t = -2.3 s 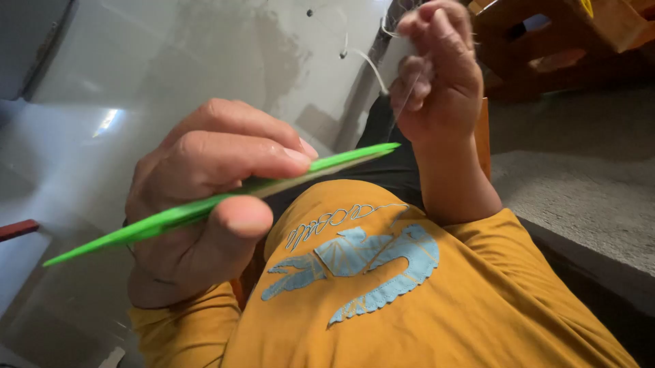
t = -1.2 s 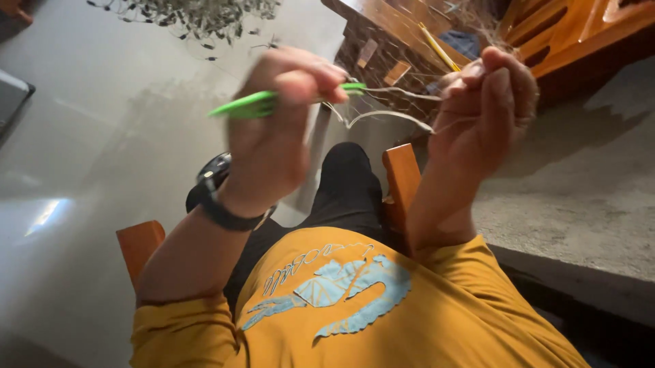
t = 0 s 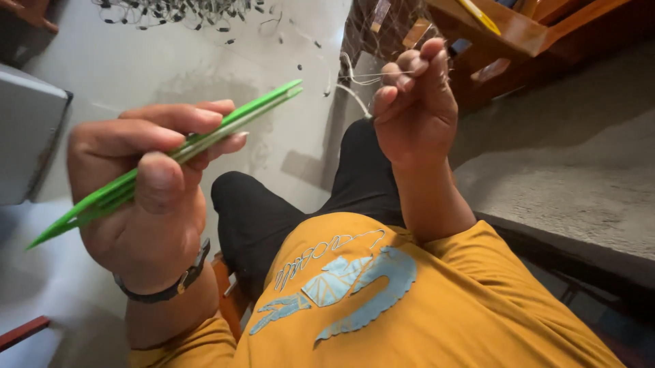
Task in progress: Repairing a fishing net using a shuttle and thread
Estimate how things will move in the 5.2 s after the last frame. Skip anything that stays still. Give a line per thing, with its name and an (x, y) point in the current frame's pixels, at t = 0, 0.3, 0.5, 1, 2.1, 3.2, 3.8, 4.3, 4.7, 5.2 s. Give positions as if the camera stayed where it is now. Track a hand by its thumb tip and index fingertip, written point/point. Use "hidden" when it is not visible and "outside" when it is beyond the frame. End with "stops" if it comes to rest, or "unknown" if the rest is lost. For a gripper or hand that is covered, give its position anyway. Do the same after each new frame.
green plastic netting shuttle: (169, 162) (139, 167) (127, 164) (150, 157) (335, 104) (298, 61) (265, 155) (294, 201) (223, 273) (155, 312)
fine fishing net with white cord and weights: (387, 43) (382, 45) (380, 49) (364, 63) (362, 81) (333, 73) (322, 90) (311, 89) (324, 84) (335, 90)
left hand: (163, 164)/(167, 140) (94, 178)/(71, 129) (60, 183)/(65, 136) (162, 184)/(122, 143) (302, 65)/(282, 77) (294, 97)/(276, 41) (280, 175)/(265, 175) (304, 201)/(310, 199) (247, 272)/(257, 251) (148, 332)/(142, 303)
right hand: (439, 64)/(433, 47) (418, 69)/(407, 72) (413, 76)/(404, 77) (384, 99)/(381, 97) (362, 115)/(353, 118) (315, 112)/(313, 115) (300, 130)/(293, 133) (306, 135)/(303, 136) (330, 121)/(318, 125) (352, 121)/(340, 128)

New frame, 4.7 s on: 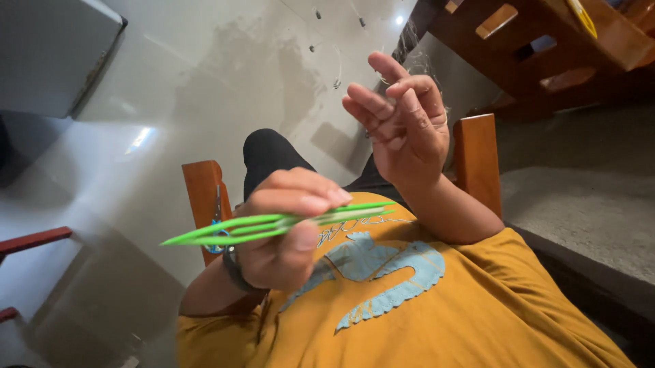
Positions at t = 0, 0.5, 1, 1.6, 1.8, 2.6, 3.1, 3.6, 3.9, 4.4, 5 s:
green plastic netting shuttle: (281, 223) (199, 246) (210, 213) (175, 211) (195, 208) (218, 265) (241, 224) (361, 186) (362, 177) (364, 188) (359, 135)
fine fishing net with white cord and weights: (411, 53) (419, 63) (381, 65) (383, 59) (389, 57) (411, 76) (412, 76) (412, 74) (410, 73) (411, 74) (410, 80)
left hand: (306, 227)/(318, 209) (192, 263)/(188, 234) (192, 229)/(187, 210) (194, 200)/(183, 179) (216, 204)/(218, 194) (211, 300)/(217, 308) (257, 223)/(257, 191) (369, 179)/(373, 153) (371, 163)/(370, 148) (377, 175)/(374, 161) (363, 139)/(347, 114)
right hand: (406, 95)/(393, 96) (428, 100)/(413, 105) (426, 96)/(417, 100) (421, 94)/(413, 101) (424, 92)/(412, 96) (419, 112)/(399, 82) (422, 111)/(397, 83) (427, 121)/(406, 87) (424, 130)/(406, 93) (426, 124)/(408, 90) (416, 131)/(393, 102)

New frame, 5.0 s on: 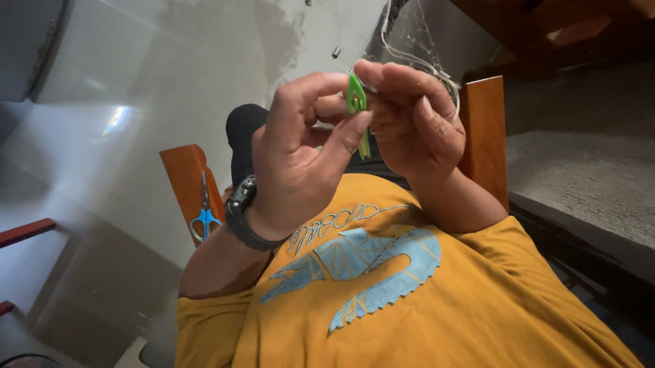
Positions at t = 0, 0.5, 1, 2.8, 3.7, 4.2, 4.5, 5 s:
green plastic netting shuttle: (358, 114) (165, 210) (138, 153) hidden (326, 215) (381, 221) (424, 219) (440, 215)
fine fishing net with white cord and weights: (414, 41) (414, 25) (418, 26) (424, 5) (414, 25) (405, 21) (410, 16) (412, 12)
left hand: (363, 119)/(343, 90) (125, 272)/(116, 217) (240, 163)/(202, 120) unknown
right hand: (421, 103)/(394, 69) (426, 79)/(398, 49) (435, 76)/(408, 45) (464, 57)/(432, 31) (455, 61)/(420, 64) (456, 45)/(434, 57) (461, 37)/(450, 40) (477, 28)/(461, 41)

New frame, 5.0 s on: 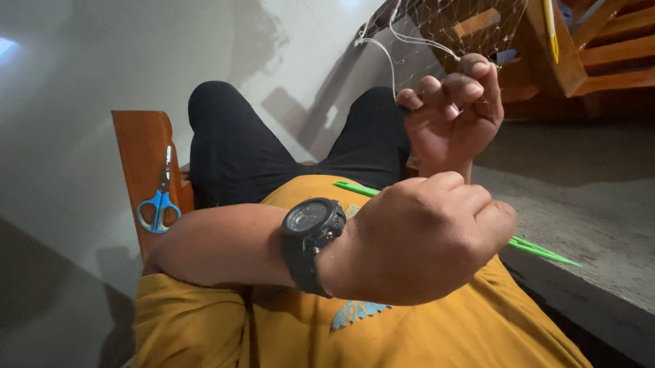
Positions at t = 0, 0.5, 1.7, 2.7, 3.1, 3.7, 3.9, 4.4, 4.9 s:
green plastic netting shuttle: (455, 223) (458, 221) (448, 225) (362, 216) (367, 227) (365, 219) (373, 190) (392, 57) (408, 70)
fine fishing net with white cord and weights: (442, 39) (445, 36) (449, 33) (458, 42) (457, 45) (457, 43) (455, 39) (466, 35) (466, 44)
left hand: (463, 216)/(468, 236) (464, 216)/(470, 234) (459, 216)/(460, 235) (385, 203)/(380, 195) (388, 213)/(381, 204) (385, 203)/(378, 196) (380, 194)/(386, 172) (367, 70)/(396, 42) (428, 83)/(439, 70)
right hand: (490, 69)/(483, 76) (493, 67)/(487, 76) (486, 102)/(473, 83) (460, 89)/(447, 84) (440, 112)/(427, 99) (439, 105)/(433, 101) (457, 96)/(448, 98) (465, 93)/(458, 96) (449, 101)/(441, 99)

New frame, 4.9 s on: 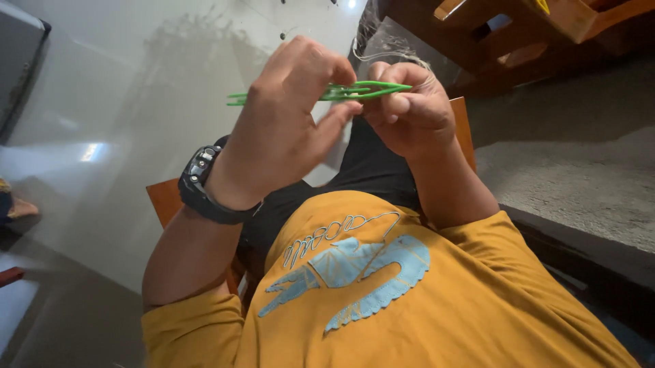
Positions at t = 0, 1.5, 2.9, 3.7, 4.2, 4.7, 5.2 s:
green plastic netting shuttle: (322, 93) (341, 215) (132, 308) (310, 210) (302, 197) (275, 135) (285, 119)
fine fishing net with white cord and weights: (389, 46) (362, 38) (362, 48) (357, 57) (359, 64) (362, 64) (369, 62)
left hand: (349, 97)/(346, 86) (359, 138)/(350, 133) (159, 314)/(139, 279) (330, 207)/(331, 216) (331, 189)/(332, 196) (272, 135)/(285, 119) (312, 120)/(331, 93)
right hand: (390, 102)/(387, 101) (385, 104)/(382, 103) (364, 107)/(363, 103) (350, 120)/(349, 116) (373, 124)/(364, 125) (365, 125)/(363, 124) (367, 124)/(362, 125)

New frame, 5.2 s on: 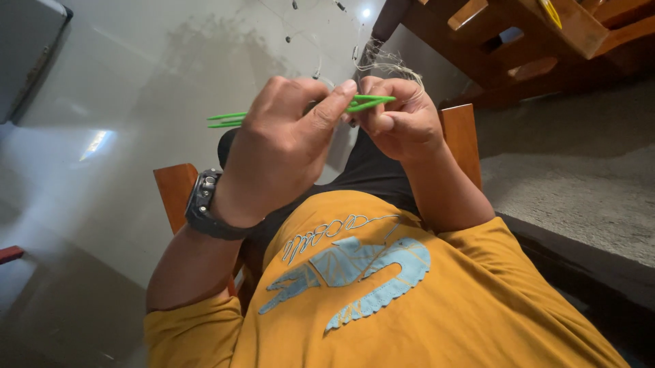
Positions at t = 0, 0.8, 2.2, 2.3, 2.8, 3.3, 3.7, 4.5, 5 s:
green plastic netting shuttle: (302, 110) (262, 225) (370, 200) (374, 187) (373, 163) (366, 124) (188, 123) (278, 186) (322, 209)
fine fishing net with white cord and weights: (387, 61) (384, 44) (390, 42) (392, 42) (390, 49) (386, 51) (386, 47) (382, 47) (382, 56)
left hand: (328, 113)/(349, 87) (281, 229)/(224, 211) (374, 136)/(371, 117) (371, 132)/(366, 102) (368, 145)/(356, 110) (343, 91)/(332, 92) (146, 146)/(147, 108) (295, 178)/(297, 147) (335, 212)/(360, 197)
right hand: (380, 121)/(376, 123) (378, 105)/(376, 105) (402, 107)/(398, 106) (402, 111)/(395, 110) (396, 116)/(395, 114) (391, 121)/(387, 119) (386, 109)/(381, 110) (377, 104)/(375, 102) (369, 119)/(368, 118)

